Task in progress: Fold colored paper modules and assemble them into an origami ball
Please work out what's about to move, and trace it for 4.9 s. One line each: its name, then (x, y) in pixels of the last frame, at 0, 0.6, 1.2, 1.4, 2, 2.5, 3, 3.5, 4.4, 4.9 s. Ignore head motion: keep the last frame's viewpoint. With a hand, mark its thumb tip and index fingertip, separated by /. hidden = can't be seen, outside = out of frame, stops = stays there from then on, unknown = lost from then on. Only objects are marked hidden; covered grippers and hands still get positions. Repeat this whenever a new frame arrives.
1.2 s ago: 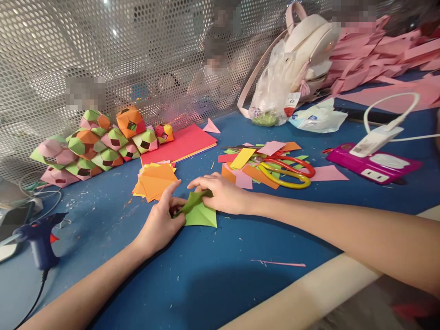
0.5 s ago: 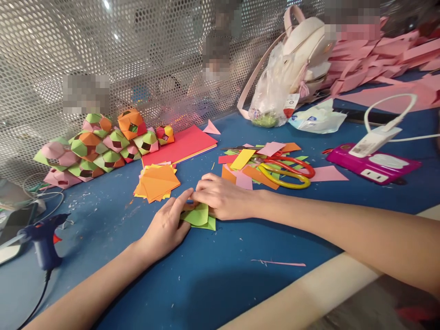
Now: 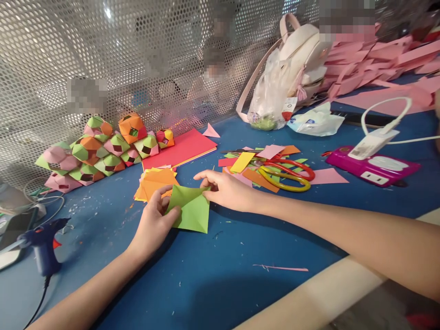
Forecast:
green origami paper square: (189, 208) (189, 209) (189, 213) (191, 217) (195, 227) (192, 227) (193, 228) stops
left hand: (180, 206)/(176, 188) (183, 206)/(186, 193) (185, 209)/(187, 196) (182, 210)/(183, 201) (191, 215)/(195, 213) (190, 212)/(190, 218) (187, 210)/(188, 214) (190, 211)/(190, 215) (187, 219)/(194, 211) (193, 216)/(191, 213)
right hand: (204, 193)/(193, 182) (199, 191)/(193, 180) (197, 198)/(196, 188) (197, 197)/(196, 190) (195, 207)/(189, 210) (194, 211)/(190, 211) (195, 208)/(192, 213) (195, 210)/(194, 213) (203, 215)/(194, 222) (197, 218)/(191, 218)

